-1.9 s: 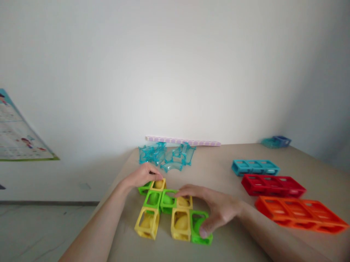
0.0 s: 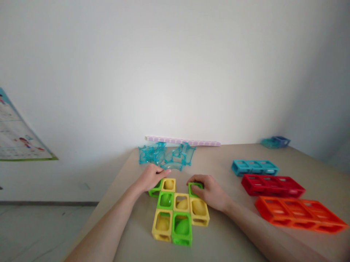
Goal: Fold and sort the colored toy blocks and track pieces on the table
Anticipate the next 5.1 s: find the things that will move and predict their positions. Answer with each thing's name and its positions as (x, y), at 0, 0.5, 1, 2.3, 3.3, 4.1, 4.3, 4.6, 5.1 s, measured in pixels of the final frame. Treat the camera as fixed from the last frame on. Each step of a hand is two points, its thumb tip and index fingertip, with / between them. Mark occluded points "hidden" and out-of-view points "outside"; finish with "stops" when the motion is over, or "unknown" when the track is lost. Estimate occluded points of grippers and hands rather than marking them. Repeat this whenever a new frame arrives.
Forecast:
green cube block: (155, 189) (155, 192) (152, 182) (206, 171) (199, 197) (197, 174) (195, 178) (193, 181) (196, 182)
green cube block: (196, 189) hidden hidden (193, 187) (182, 169) (181, 173) (179, 174) (177, 176) (175, 176)
left hand: (170, 170)/(157, 180) (171, 171)/(158, 179) (163, 163)/(159, 173) (192, 200)/(194, 194) (177, 168)/(175, 175) (184, 185)/(181, 166) (183, 177)/(182, 170) (187, 189)/(183, 162) (184, 186)/(182, 169)
right hand: (193, 186)/(187, 188) (184, 222)/(167, 201) (186, 226)/(167, 206) (208, 168)/(206, 165) (198, 185)/(196, 186) (195, 173)/(193, 174) (191, 180)/(190, 171) (187, 188)/(188, 168) (191, 184)/(189, 172)

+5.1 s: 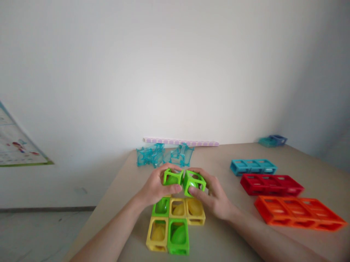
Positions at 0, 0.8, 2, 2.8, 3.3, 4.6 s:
green cube block: (194, 183) (193, 183) (188, 177) (163, 152) (183, 171) (188, 176)
green cube block: (173, 178) (174, 179) (171, 176) (153, 160) (168, 173) (172, 178)
left hand: (182, 188)/(180, 171) (183, 190)/(181, 172) (181, 182)/(178, 167) (156, 155)/(158, 155) (177, 173)/(172, 164) (181, 182)/(177, 168)
right hand: (189, 186)/(187, 173) (187, 187)/(186, 174) (193, 183)/(190, 164) (188, 196)/(182, 185) outside/(171, 235) outside/(197, 245)

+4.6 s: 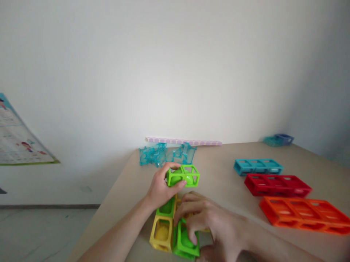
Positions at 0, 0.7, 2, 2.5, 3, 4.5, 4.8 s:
green cube block: (191, 175) (178, 161) (188, 165) (189, 165) (186, 167) (165, 161) (166, 164)
green cube block: (175, 178) (164, 166) (174, 172) (175, 173) (177, 180) (171, 178) (173, 179)
green cube block: (186, 239) (198, 181) (192, 183) (196, 182) (200, 178) (179, 157) (179, 158)
left hand: (184, 181)/(180, 168) (172, 167)/(166, 157) (181, 180)/(173, 164) (181, 180)/(173, 165) (179, 179)/(172, 183) (174, 169)/(164, 159) (175, 170)/(163, 160)
right hand: outside/(201, 245) (200, 177)/(206, 187) (196, 179)/(199, 169) (198, 175)/(196, 163) (200, 174)/(202, 163) (196, 214)/(181, 181) (194, 220)/(189, 207)

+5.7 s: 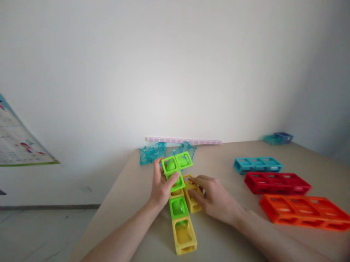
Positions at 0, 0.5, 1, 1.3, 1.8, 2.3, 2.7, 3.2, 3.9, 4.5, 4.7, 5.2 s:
green cube block: (170, 165) (172, 166) (173, 167) (174, 168) (174, 167) (167, 162) (171, 163) (160, 159) (155, 157) (163, 163) (171, 167) (173, 165)
green cube block: (176, 181) (177, 183) (177, 184) (178, 185) (178, 184) (173, 177) (173, 179) (167, 173) (161, 171) (168, 178) (173, 183) (173, 181)
green cube block: (184, 160) (187, 163) (188, 164) (189, 165) (189, 164) (180, 156) (186, 157) (173, 151) (167, 148) (179, 157) (189, 165) (190, 166)
green cube block: (179, 208) (179, 208) (179, 208) (177, 210) (181, 211) (188, 191) (189, 175) (181, 164) (174, 161) (185, 175) (190, 183) (189, 183)
yellow cube block: (184, 235) (184, 235) (184, 235) (184, 235) (191, 240) (206, 218) (196, 197) (190, 183) (197, 209) stops
yellow cube block: (194, 200) (197, 198) (192, 192) (192, 194) (192, 194) (192, 194) (192, 194) (192, 194) (192, 194) (192, 194) hidden hidden
yellow cube block: (188, 183) (191, 180) (198, 183) (205, 185) stops
left hand: (178, 172)/(167, 162) (180, 175)/(169, 163) (181, 175)/(170, 163) (182, 177)/(171, 163) (181, 175)/(171, 162) (173, 167)/(166, 161) (177, 173)/(171, 160) (174, 169)/(162, 155) (166, 163)/(156, 150) (178, 176)/(155, 146) (181, 184)/(161, 149) (183, 179)/(169, 151)
right hand: (192, 188)/(188, 188) (201, 187)/(193, 183) (200, 182)/(190, 183) (201, 234)/(176, 226) (204, 230)/(181, 222) (199, 206)/(199, 202) (198, 193)/(197, 187) (200, 189)/(199, 162) (192, 207)/(189, 173) (195, 189)/(198, 184) (197, 181)/(194, 169) (192, 185)/(192, 171)

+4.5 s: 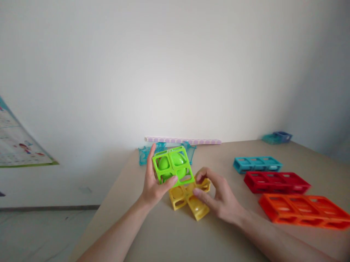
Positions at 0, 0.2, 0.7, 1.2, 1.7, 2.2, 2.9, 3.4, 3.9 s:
green cube block: (162, 163) (171, 167) (172, 165) (174, 167) (178, 166) (178, 165) (183, 165) (223, 130) hidden
green cube block: (167, 178) (172, 183) (172, 181) (174, 183) (176, 185) (176, 184) (180, 180) (223, 141) hidden
green cube block: (178, 157) (188, 165) (189, 166) (191, 168) (195, 168) (196, 168) (202, 167) (237, 131) hidden
green cube block: (184, 175) (190, 183) (188, 183) (190, 185) (193, 186) (193, 187) (198, 183) (236, 142) hidden
left hand: (177, 176)/(154, 146) (181, 184)/(161, 149) (182, 179)/(168, 151) (184, 182)/(170, 150) (183, 182)/(170, 150) (182, 182)/(171, 151) (184, 183)/(173, 154) (190, 200)/(195, 181) (189, 200)/(194, 180)
right hand: (194, 189)/(197, 184) (196, 181)/(193, 169) (191, 185)/(191, 171) (194, 182)/(192, 170) (198, 178)/(193, 170) (198, 180)/(196, 177) (201, 177)/(200, 162) (238, 137)/(238, 130) unknown

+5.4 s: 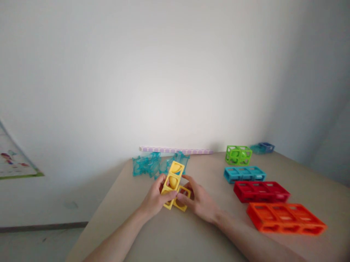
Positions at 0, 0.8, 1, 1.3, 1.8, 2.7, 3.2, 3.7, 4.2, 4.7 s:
yellow cube block: (168, 198) (165, 181) (162, 177) (170, 185) (164, 195) (170, 199) (171, 197) (173, 195) (174, 198) (174, 198)
yellow cube block: (183, 199) (184, 189) (185, 186) (186, 186) (183, 186) (184, 195) (186, 195) (186, 194) (188, 194) (186, 199)
yellow cube block: (172, 183) (162, 167) (157, 165) (167, 171) (165, 183) (172, 183) (171, 185) (173, 185) (174, 187) (174, 187)
yellow cube block: (176, 170) (158, 154) (152, 154) (165, 158) (166, 168) (174, 169) (172, 169) (173, 172) stops
left hand: (178, 191)/(169, 187) (158, 170)/(159, 172) (155, 170)/(152, 169) (169, 179)/(161, 169) (167, 179)/(163, 186) (172, 182)/(168, 174) (171, 185)/(163, 167) (173, 188)/(172, 178) (173, 191)/(173, 180) (174, 194)/(174, 179)
right hand: (179, 194)/(181, 176) (187, 180)/(186, 176) (190, 178)/(186, 176) (191, 178)/(186, 175) (185, 190)/(185, 180) (187, 193)/(185, 193) (189, 180)/(187, 187) (183, 192)/(181, 186) (188, 180)/(191, 193) (186, 181)/(185, 186)

